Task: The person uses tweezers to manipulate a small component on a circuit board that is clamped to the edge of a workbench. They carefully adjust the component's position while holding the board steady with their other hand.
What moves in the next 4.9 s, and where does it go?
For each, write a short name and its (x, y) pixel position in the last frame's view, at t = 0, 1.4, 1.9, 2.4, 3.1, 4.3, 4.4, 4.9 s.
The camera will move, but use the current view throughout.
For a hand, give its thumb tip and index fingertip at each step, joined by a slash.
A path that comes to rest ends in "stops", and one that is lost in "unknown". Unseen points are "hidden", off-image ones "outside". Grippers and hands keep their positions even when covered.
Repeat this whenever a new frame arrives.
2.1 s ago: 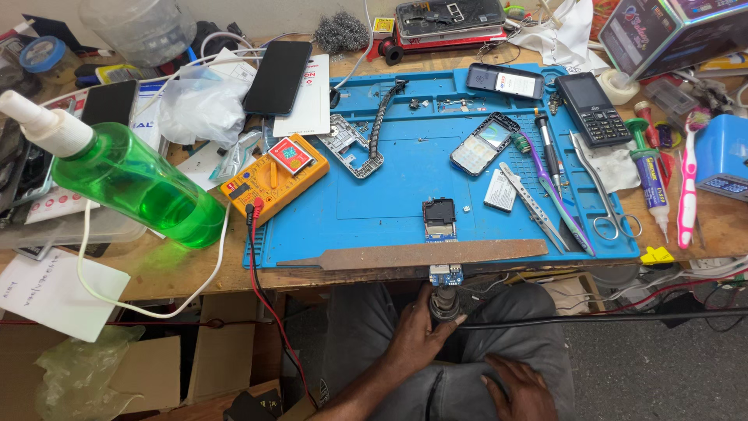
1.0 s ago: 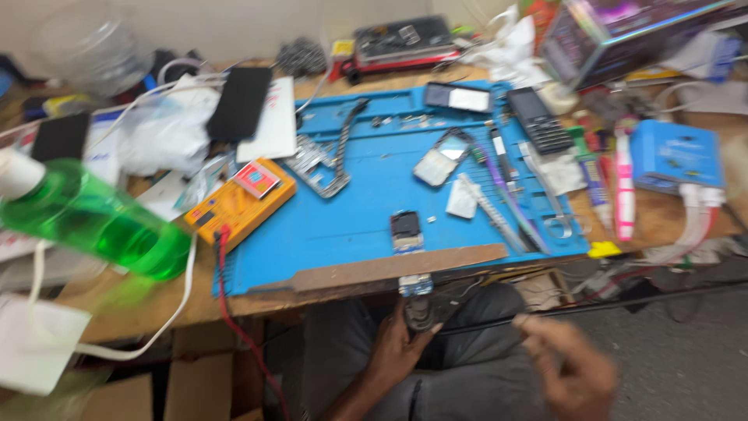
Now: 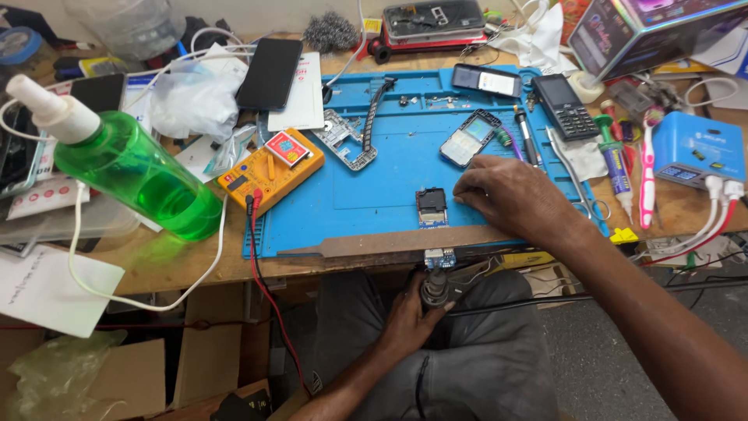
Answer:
right hand: (460, 200)/(459, 195) (476, 361)/(475, 356) stops

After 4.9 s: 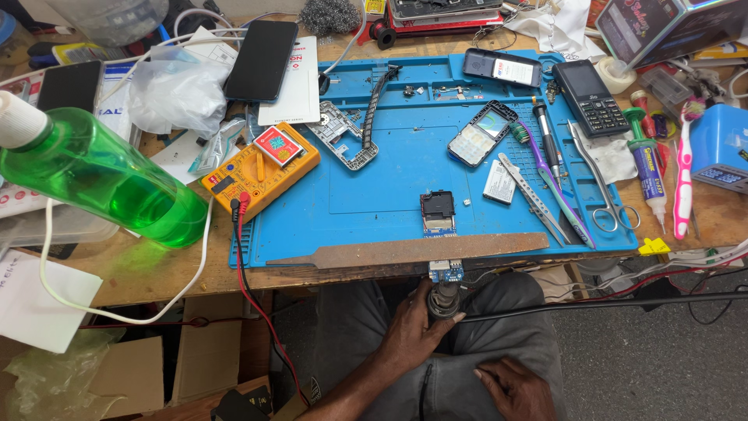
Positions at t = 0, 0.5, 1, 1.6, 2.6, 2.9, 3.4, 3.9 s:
right hand: (480, 374)/(481, 367) (482, 374)/(482, 368) (480, 373)/(481, 368) (480, 373)/(481, 366) (480, 373)/(482, 366) (484, 376)/(483, 369) (574, 284)/(570, 262) (544, 196)/(556, 191)

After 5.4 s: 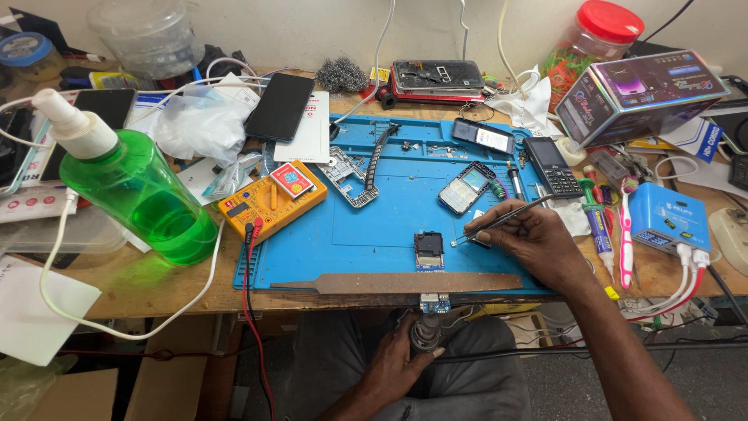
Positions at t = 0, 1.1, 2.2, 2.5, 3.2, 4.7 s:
metal tweezers: (510, 216) (506, 219) (501, 235) (501, 236) (507, 235) (519, 244)
right hand: (483, 236)/(479, 226) (482, 239)/(477, 229) (469, 246)/(473, 235) (468, 247)/(471, 236) (474, 245)/(479, 232) (480, 250)/(486, 241)

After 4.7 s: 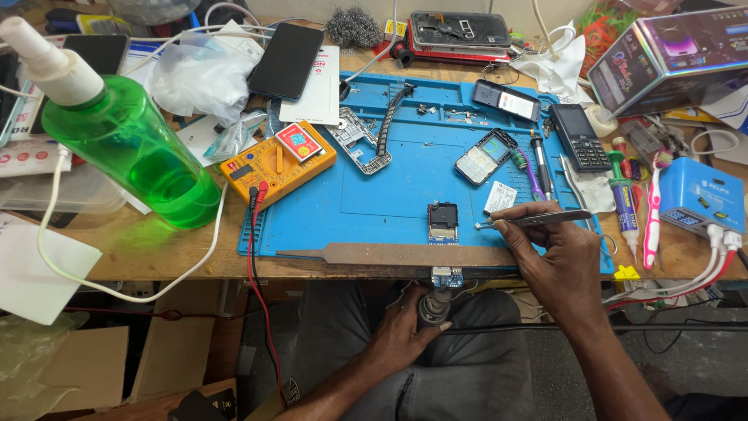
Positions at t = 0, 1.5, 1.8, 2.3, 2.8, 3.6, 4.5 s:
metal tweezers: (538, 220) (536, 222) (545, 219) (545, 219) (545, 221) (567, 262) (544, 282)
tiny silver connector component: (478, 226) (480, 226) (483, 227) (482, 231) (483, 233) (488, 263) (468, 282)
right hand: (500, 225)/(507, 215) (502, 229)/(507, 217) (512, 227)/(518, 210) (512, 229)/(520, 214) (513, 231)/(522, 217) (533, 268)/(548, 255) (511, 288)/(519, 272)

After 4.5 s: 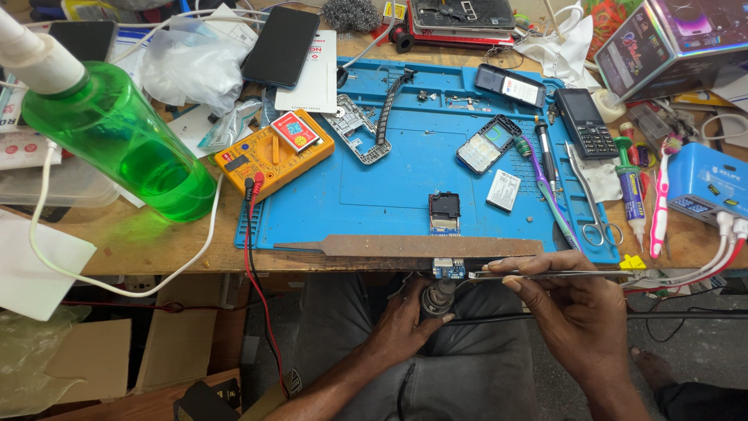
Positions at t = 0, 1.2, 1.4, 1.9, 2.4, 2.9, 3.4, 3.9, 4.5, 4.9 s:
metal tweezers: (552, 275) (532, 270) (530, 271) (528, 271) (527, 269) (528, 268) (527, 265) (527, 266) (520, 270) (513, 271)
tiny silver connector component: (472, 275) (459, 277) stops
right hand: (517, 281)/(526, 264) (496, 283)/(503, 263) (496, 283)/(502, 263) (496, 281)/(503, 264) (492, 281)/(499, 262) (493, 279)/(501, 262) (492, 278)/(499, 261) (493, 278)/(498, 261) (491, 283)/(489, 263) (485, 284)/(482, 262)

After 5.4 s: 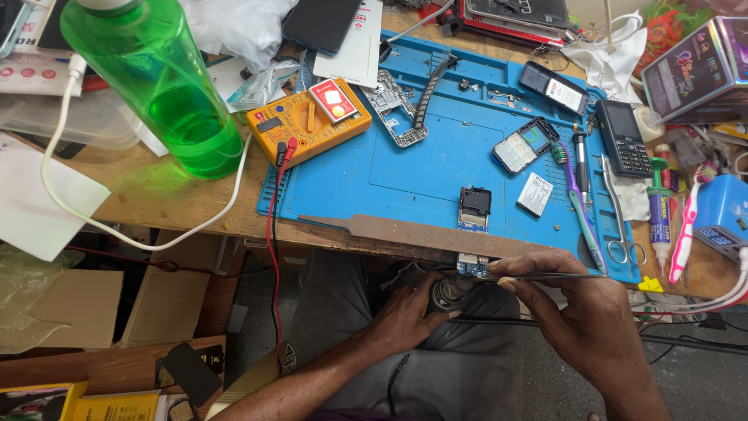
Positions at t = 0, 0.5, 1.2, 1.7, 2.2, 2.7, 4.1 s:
metal tweezers: (546, 276) (543, 276) (570, 287) (559, 289) stops
hot air gun with black hose: (450, 291) (419, 315) (436, 314) (444, 300) stops
left hand: (455, 315)/(446, 281) (441, 328)/(435, 307) (448, 331)/(444, 310) (445, 324)/(440, 288) (445, 324)/(440, 286) stops
right hand: (514, 284)/(515, 262) (512, 285)/(512, 263) (530, 290)/(542, 269) (520, 290)/(536, 272) (518, 290)/(534, 270) (514, 289)/(529, 270) (516, 288)/(523, 269)

